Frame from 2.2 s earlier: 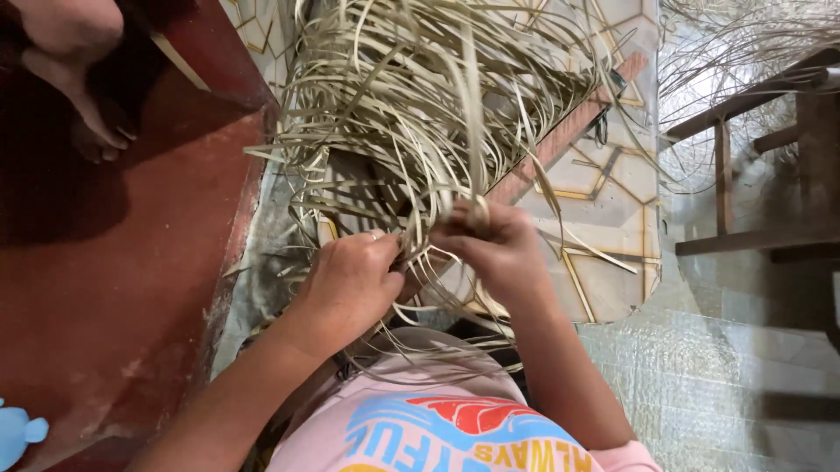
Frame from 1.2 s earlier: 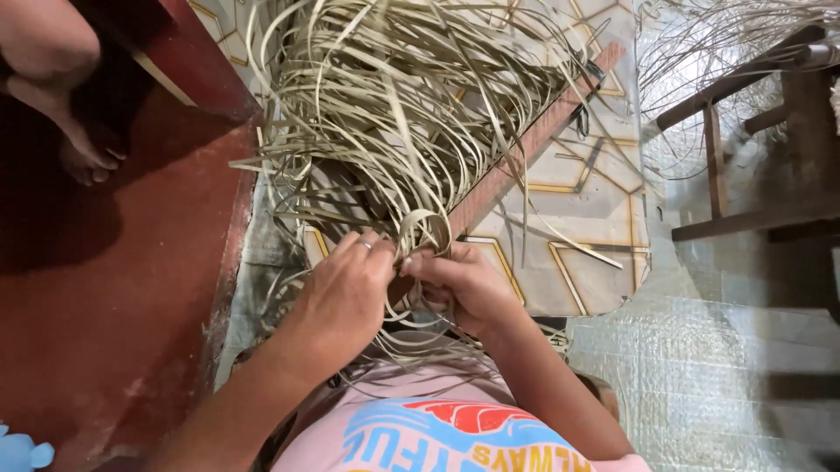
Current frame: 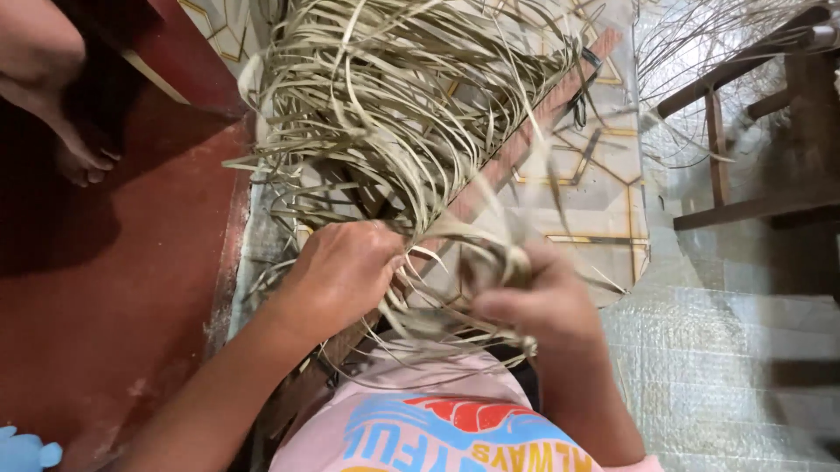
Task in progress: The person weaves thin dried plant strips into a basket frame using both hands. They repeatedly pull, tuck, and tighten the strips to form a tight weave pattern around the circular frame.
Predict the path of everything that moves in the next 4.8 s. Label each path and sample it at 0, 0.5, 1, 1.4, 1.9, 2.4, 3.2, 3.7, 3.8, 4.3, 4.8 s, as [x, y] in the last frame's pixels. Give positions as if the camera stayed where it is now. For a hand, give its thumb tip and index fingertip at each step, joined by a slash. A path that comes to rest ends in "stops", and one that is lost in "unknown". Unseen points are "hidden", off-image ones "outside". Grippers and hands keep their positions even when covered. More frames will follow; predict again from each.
bunch of dried plant strips: [466, 236] [423, 235] [470, 222] [439, 219] [460, 241] [438, 222] [456, 214] [475, 229] [465, 243] [458, 217] [484, 209]
left hand: [389, 259]/[387, 271] [400, 262]/[388, 257] [387, 252]/[387, 263] [388, 243]/[397, 264] [393, 243]/[392, 258] [402, 247]/[386, 250] [413, 244]/[405, 253] [416, 249]/[401, 254] [420, 246]/[401, 254] [413, 239]/[405, 245] [421, 237]/[417, 239]
right hand: [451, 310]/[467, 277] [411, 284]/[424, 296] [468, 252]/[480, 241] [421, 234]/[429, 235] [429, 298]/[449, 271] [416, 284]/[424, 285] [445, 239]/[446, 241] [466, 286]/[480, 264] [439, 316]/[454, 295] [440, 273]/[438, 258] [467, 240]/[486, 205]

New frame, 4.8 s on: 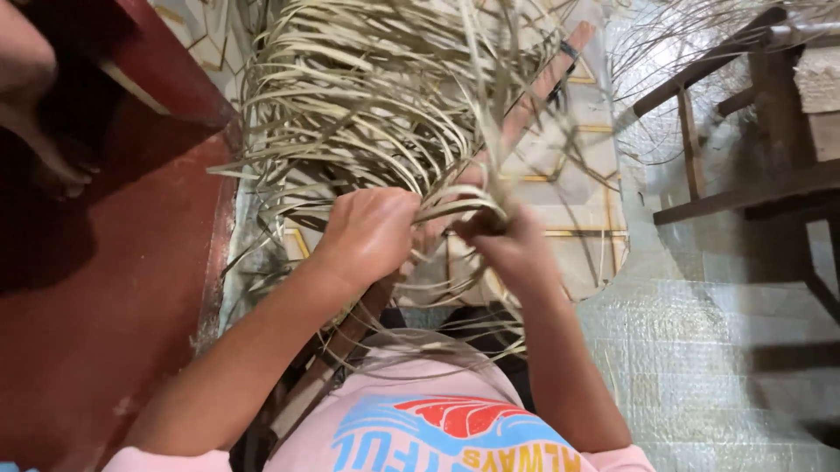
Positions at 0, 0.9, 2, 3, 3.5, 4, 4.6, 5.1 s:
bunch of dried plant strips: [466, 203] [491, 227] [552, 193] [603, 198] [522, 149] [353, 185] [368, 200] [368, 200]
left hand: [406, 233]/[402, 236] [404, 231]/[397, 243] [412, 230]/[415, 247] [401, 215]/[389, 213] [586, 240]/[623, 194] [342, 13]/outside [441, 380]/[432, 364] [314, 245]/[360, 231]
right hand: [450, 234]/[468, 199] [489, 268]/[503, 230] [578, 215]/[600, 222] outside/[828, 238] [639, 246]/[654, 249] [790, 250]/[778, 228] [416, 219]/[403, 204] [404, 240]/[392, 176]

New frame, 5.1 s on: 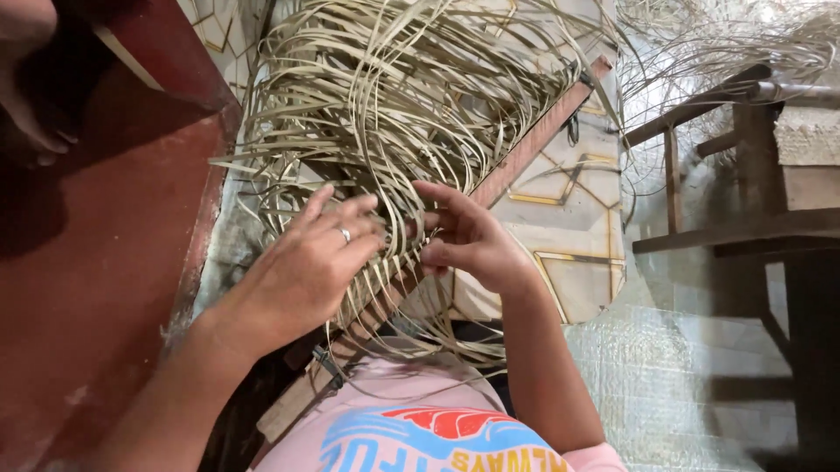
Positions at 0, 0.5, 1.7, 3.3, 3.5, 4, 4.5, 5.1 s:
bunch of dried plant strips: [394, 210] [396, 223] [408, 218] [406, 217] [410, 218] [428, 216] [432, 247] [407, 249]
left hand: [336, 251]/[385, 241] [357, 267]/[343, 287] [363, 274]/[359, 254] [352, 199]/[361, 197] [311, 175]/[343, 160] [435, 319]/[476, 304] [419, 386]/[400, 403] [419, 332]/[393, 338]
right hand: [424, 254]/[417, 188] [405, 263]/[403, 242] [431, 214]/[430, 187] [421, 236]/[420, 246] [428, 238]/[433, 248] [441, 217]/[443, 226] [821, 277]/[811, 270] [426, 254]/[422, 244]

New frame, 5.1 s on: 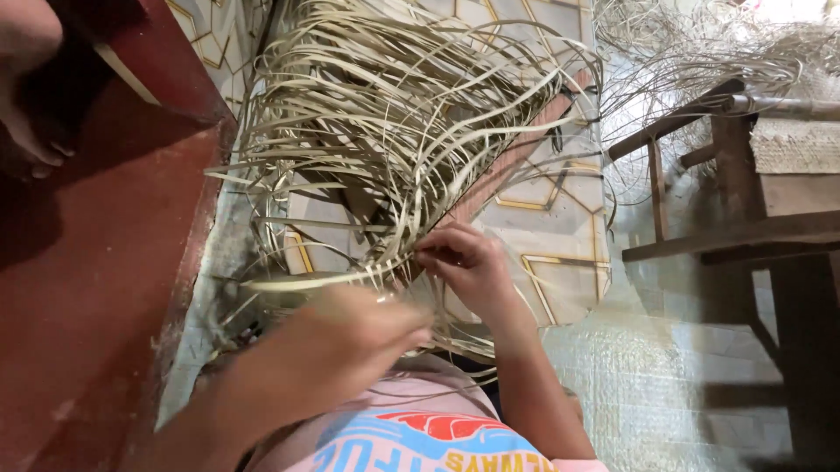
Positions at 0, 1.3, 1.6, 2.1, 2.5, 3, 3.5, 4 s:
bunch of dried plant strips: [400, 249] [407, 232] [400, 247] [408, 241] [419, 244] [395, 259] [416, 241] [424, 229]
left hand: [412, 326]/[387, 332] [353, 275]/[356, 260] [358, 266]/[351, 283] [367, 270]/[353, 292] [361, 272]/[360, 288] [341, 265]/[353, 268] [384, 268]/[386, 277] [381, 268]/[381, 273]
right hand: [419, 255]/[415, 245] [423, 229]/[435, 213] [425, 257]/[421, 253] [415, 275]/[424, 273] [458, 327]/[469, 329] [378, 307]/[388, 312] [420, 274]/[406, 278] [396, 265]/[402, 253]

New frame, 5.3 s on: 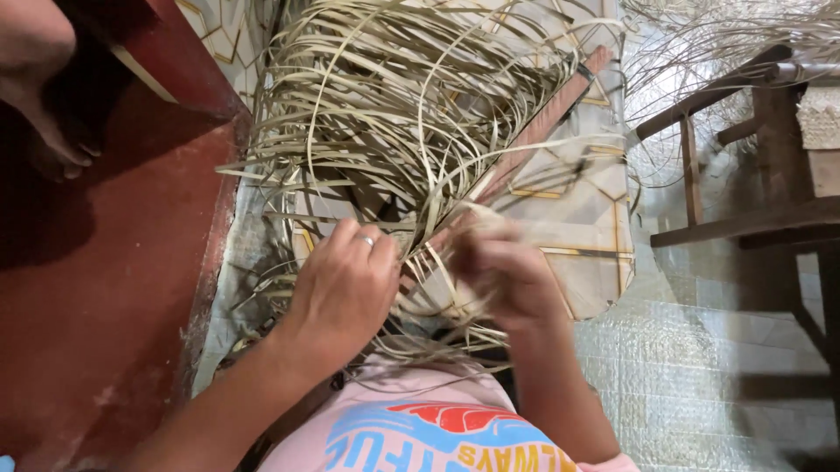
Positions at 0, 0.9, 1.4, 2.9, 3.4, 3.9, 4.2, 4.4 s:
bunch of dried plant strips: [453, 223] [468, 257] [443, 232] [449, 243] [484, 240] [484, 205] [478, 254] [504, 238]
left hand: [395, 255]/[387, 263] [395, 252]/[393, 268] [393, 241]/[401, 249] [414, 243]/[407, 254] [409, 247]/[411, 251] [407, 237]/[404, 258] [407, 238]/[393, 260] [408, 239]/[403, 258]
right hand: [474, 253]/[483, 252] [444, 317]/[453, 305] [424, 268]/[420, 258] [405, 275]/[405, 267] [474, 257]/[479, 253] [462, 222]/[467, 215] [444, 304]/[448, 287] [476, 262]/[492, 237]

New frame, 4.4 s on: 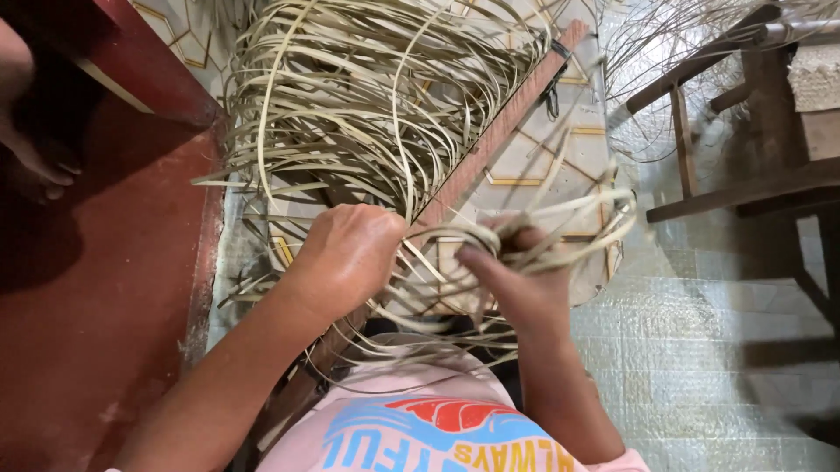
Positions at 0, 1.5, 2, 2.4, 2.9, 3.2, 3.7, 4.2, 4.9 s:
bunch of dried plant strips: [479, 236] [479, 211] [470, 233] [467, 231] [458, 216] [465, 210] [476, 201] [479, 218] [489, 229]
left hand: [380, 243]/[376, 263] [393, 240]/[384, 250] [396, 240]/[385, 253] [405, 238]/[403, 246] [401, 229]/[405, 238] [404, 230]/[403, 239] [407, 226]/[403, 241] [405, 230]/[401, 243] [411, 228]/[412, 243]
right hand: [451, 262]/[467, 235] [442, 224]/[447, 220] [435, 271]/[444, 253] [438, 264]/[437, 243] [427, 237]/[434, 212] [432, 223]/[443, 212] [454, 205]/[481, 189] [468, 248]/[487, 212] [462, 259]/[461, 246]

